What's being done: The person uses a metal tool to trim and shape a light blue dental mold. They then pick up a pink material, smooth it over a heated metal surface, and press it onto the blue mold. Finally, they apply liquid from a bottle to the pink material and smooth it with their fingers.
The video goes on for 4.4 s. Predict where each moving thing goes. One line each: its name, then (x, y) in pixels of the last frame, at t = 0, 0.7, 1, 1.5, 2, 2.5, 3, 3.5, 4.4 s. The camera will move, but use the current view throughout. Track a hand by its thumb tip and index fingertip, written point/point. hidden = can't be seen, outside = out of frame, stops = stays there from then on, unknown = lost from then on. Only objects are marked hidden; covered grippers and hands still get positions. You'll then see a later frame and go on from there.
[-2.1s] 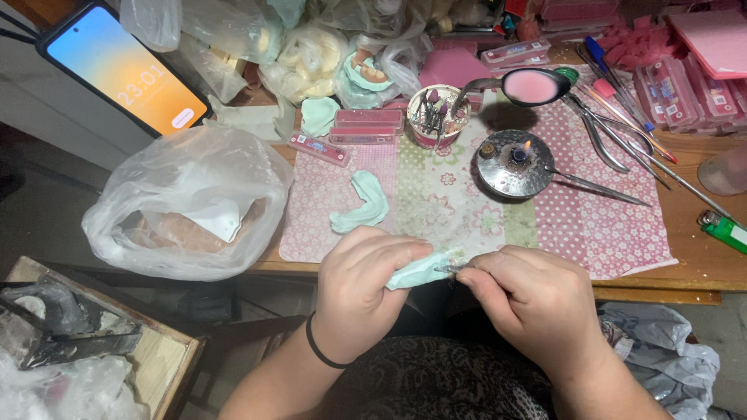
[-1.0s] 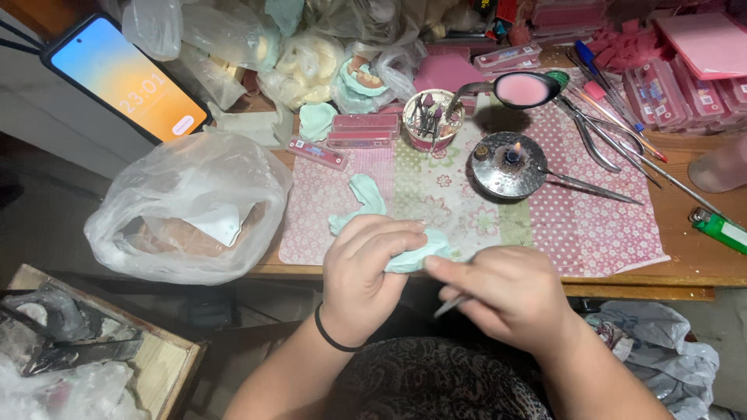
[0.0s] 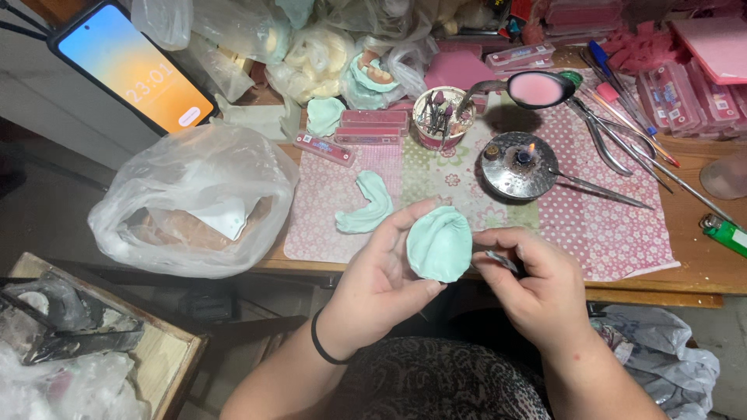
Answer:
round light blue dental mold: (440, 244) (444, 254) (445, 254) (439, 251) (359, 208) (378, 223) (430, 245) (489, 228) (485, 224)
flat metal carving tool: (500, 259) (473, 253) (472, 258) (467, 262) (481, 269) (501, 278) (603, 254) (611, 221) (622, 176)
left hand: (441, 285)/(431, 205) (438, 293)/(446, 214) (435, 295)/(449, 214) (432, 287)/(440, 214) (367, 244)/(337, 179) (391, 254)/(361, 185) (437, 286)/(406, 213) (480, 266)/(468, 201) (440, 70)/(439, 58)
right hand: (478, 259)/(476, 241) (480, 265)/(475, 261) (460, 277)/(487, 270) (455, 271)/(497, 283) (506, 214)/(472, 204) (467, 239)/(437, 269) (589, 264)/(583, 312) (648, 199)/(618, 166) (649, 180)/(656, 171)

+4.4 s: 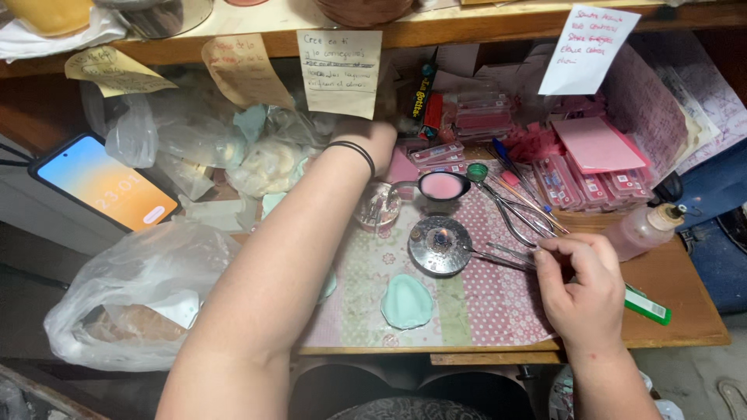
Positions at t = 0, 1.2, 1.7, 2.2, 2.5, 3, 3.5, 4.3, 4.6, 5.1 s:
flat metal carving tool: (514, 252) (552, 271) stops
pink wax plate with rounded corners: (400, 166) (412, 345) (435, 297) (472, 224) (476, 226) (441, 243) (409, 233) (428, 313) (466, 233) (443, 245)
U-shaped light blue dental mold: (328, 286) (328, 286) (312, 279) (321, 267) (314, 263) (298, 256) stops
left hand: (375, 164)/(375, 154) (393, 314)/(397, 327) (333, 298)/(317, 243) (323, 288)/(327, 246) (384, 240)/(384, 219) (408, 239)/(403, 253) (386, 233)/(391, 249) (422, 258)/(430, 253) (387, 216)/(390, 209) (376, 210)/(382, 205)
right hand: (543, 251)/(547, 243) (441, 323)/(454, 310) (462, 300)/(479, 296) (498, 238)/(510, 235) (501, 237)/(514, 234) (467, 253)/(480, 249) (490, 240)/(501, 242) (453, 302)/(471, 296) (491, 241)/(500, 236) (469, 249)/(479, 247)

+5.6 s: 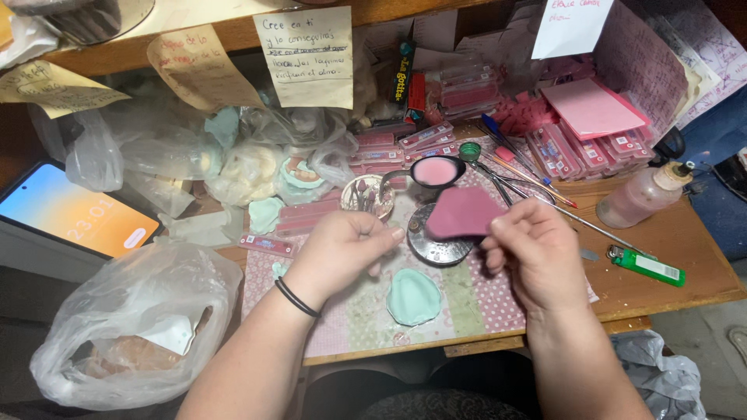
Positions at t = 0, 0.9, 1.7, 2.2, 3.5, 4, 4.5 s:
pink wax plate with rounded corners: (465, 213) (427, 235) (474, 215) (448, 236) (432, 263) (416, 238) (441, 239)
left hand: (397, 229)/(393, 252) (404, 235)/(405, 254) (395, 231)/(401, 213) (397, 217)/(356, 243) (407, 244)/(412, 253) (389, 222)/(397, 231) (407, 246)/(410, 244)
right hand: (494, 221)/(504, 219) (488, 222)/(499, 225) (503, 220)/(520, 212) (477, 235)/(494, 225) (460, 262)/(476, 248) (473, 238)/(490, 235) (478, 248)/(490, 239)

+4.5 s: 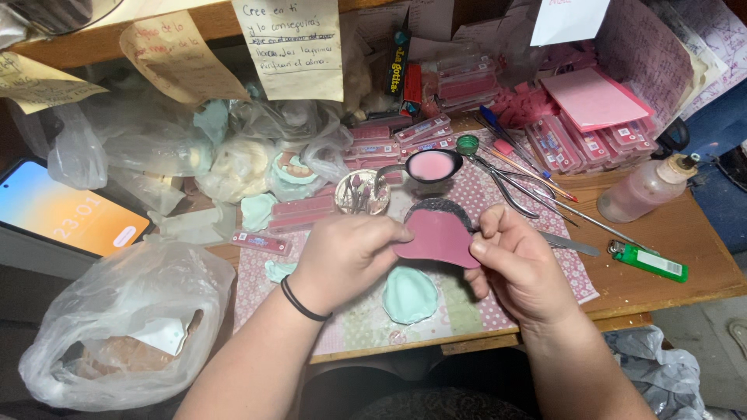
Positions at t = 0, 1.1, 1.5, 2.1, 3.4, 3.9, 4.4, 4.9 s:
pink wax plate with rounded corners: (438, 237) (435, 237) (418, 226) (441, 235) (438, 251) (423, 240) (438, 235) (471, 208)
left hand: (403, 244)/(406, 242) (399, 231)/(401, 252) (390, 225)/(394, 241) (404, 237)/(406, 232) (405, 234)/(406, 249) (389, 224)/(395, 239) (402, 233)/(401, 236) (391, 229)/(400, 223)
right hand: (476, 246)/(488, 236) (466, 247)/(488, 241) (483, 224)/(501, 224) (488, 222)/(484, 230) (470, 242)/(493, 237) (479, 227)/(498, 226) (497, 222)/(495, 226) (505, 217)/(522, 217)

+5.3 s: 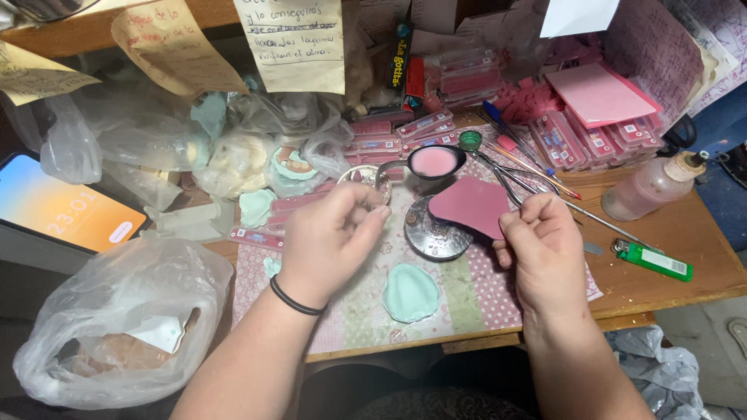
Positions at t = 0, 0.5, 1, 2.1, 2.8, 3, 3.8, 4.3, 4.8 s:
pink wax plate with rounded corners: (470, 207) (410, 216) (419, 220) (475, 218) (410, 229) (425, 244) (461, 213) (459, 212) (405, 210)
left hand: (379, 213)/(380, 203) (381, 216)/(387, 233) (388, 219)/(392, 234) (386, 223)/(390, 208) (379, 211)/(385, 226) (394, 225)/(401, 239) (401, 239)/(405, 228) (388, 222)/(382, 208) (379, 208)/(383, 220)
right hand: (505, 215)/(523, 215) (483, 223)/(501, 225) (487, 221)/(500, 224) (507, 216)/(528, 211) (486, 225)/(502, 224) (483, 227)/(500, 227) (497, 221)/(516, 220) (494, 222)/(514, 223) (478, 233)/(495, 232)

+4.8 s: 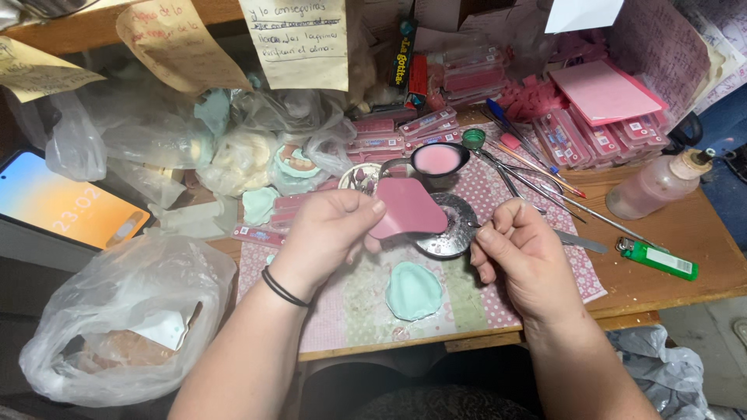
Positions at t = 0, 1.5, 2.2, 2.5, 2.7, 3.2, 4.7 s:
pink wax plate with rounded corners: (407, 208) (445, 227) (456, 207) (428, 203) (426, 211) (467, 223) (439, 213)
left hand: (382, 205)/(386, 217) (408, 220)/(406, 207) (419, 218)/(415, 223) (392, 208)/(391, 210) (392, 216)/(394, 213) (423, 233)/(425, 237) (397, 218)/(412, 202)
right hand: (482, 231)/(499, 230) (479, 234)/(497, 196) (504, 215)/(501, 222) (472, 217)/(471, 224) (471, 226)/(469, 228) (518, 226)/(516, 222) (472, 217)/(474, 206)

